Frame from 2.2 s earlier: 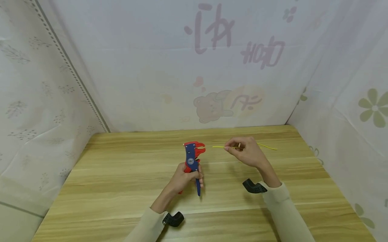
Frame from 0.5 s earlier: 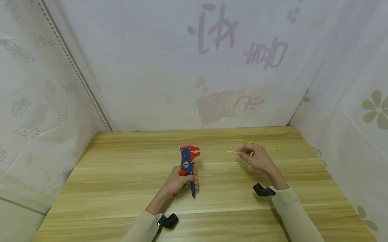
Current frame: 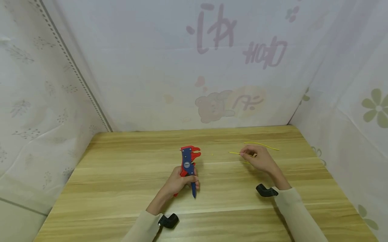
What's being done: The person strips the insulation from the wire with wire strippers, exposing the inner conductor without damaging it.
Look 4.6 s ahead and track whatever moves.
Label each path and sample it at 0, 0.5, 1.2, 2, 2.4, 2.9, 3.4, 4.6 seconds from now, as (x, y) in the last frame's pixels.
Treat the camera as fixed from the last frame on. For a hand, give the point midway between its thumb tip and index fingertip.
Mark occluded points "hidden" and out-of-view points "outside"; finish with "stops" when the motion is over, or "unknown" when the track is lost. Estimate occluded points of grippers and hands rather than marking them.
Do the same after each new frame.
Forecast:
yellow wire: (255, 156) (259, 158) (264, 160) stops
right hand: (238, 155) (241, 157) (248, 158) (249, 158) (250, 155) (252, 149) (253, 143) (254, 145)

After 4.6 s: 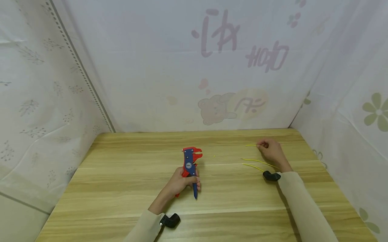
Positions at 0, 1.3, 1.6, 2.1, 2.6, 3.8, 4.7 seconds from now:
yellow wire: (264, 147) (264, 149) (264, 149) (261, 150) (257, 151) (251, 153) (242, 154)
right hand: (255, 147) (257, 149) (256, 150) (254, 150) (250, 151) (242, 152) (232, 154)

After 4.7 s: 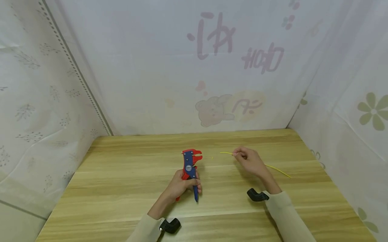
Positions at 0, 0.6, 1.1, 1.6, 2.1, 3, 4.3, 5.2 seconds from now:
yellow wire: (239, 155) (234, 158) (231, 158) (229, 158) (225, 159) (224, 160) (228, 159) (235, 158)
left hand: (196, 182) (199, 183) (202, 184) (203, 185) (203, 185) (201, 186) (199, 183) (195, 182)
right hand: (230, 155) (224, 157) (222, 157) (220, 158) (217, 160) (216, 161) (218, 159) (226, 157)

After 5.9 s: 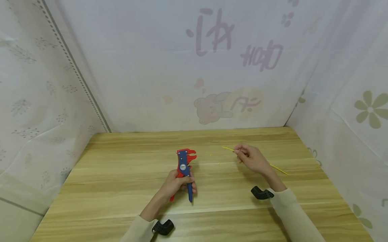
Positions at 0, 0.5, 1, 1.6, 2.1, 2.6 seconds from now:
red and blue wire stripper: (183, 169) (179, 170) (175, 171) (167, 172) (161, 172) (161, 172)
yellow wire: (241, 153) (246, 152) (253, 151) (259, 151) (261, 150) (258, 152)
left hand: (190, 179) (185, 178) (179, 177) (170, 176) (163, 174) (160, 175)
right hand: (231, 152) (238, 152) (245, 151) (252, 150) (253, 150) (249, 153)

